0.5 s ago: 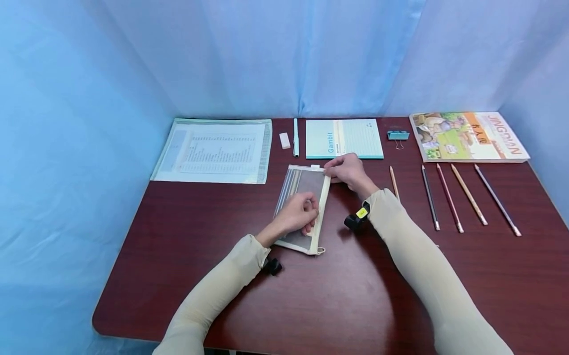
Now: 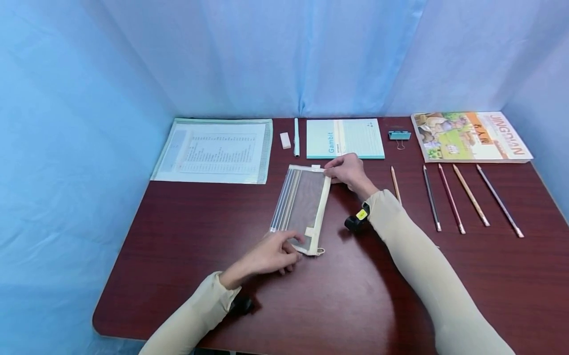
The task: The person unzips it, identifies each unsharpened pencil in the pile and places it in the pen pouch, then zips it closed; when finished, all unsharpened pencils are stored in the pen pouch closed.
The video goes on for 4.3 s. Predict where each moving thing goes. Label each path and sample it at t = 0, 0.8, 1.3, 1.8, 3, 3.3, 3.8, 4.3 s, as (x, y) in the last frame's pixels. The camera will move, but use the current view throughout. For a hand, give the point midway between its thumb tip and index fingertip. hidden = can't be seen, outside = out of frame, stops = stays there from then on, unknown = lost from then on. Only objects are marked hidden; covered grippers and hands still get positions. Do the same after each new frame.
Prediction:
translucent mesh pen pouch with cream zipper: (300, 209) (304, 201) (315, 193) (317, 192) (318, 189) (318, 189) (318, 190) hidden
left hand: (307, 248) (278, 223) (283, 207) (287, 204) stops
right hand: (330, 170) (354, 188) (364, 196) (365, 195) (288, 223) (295, 216) (323, 210) unknown

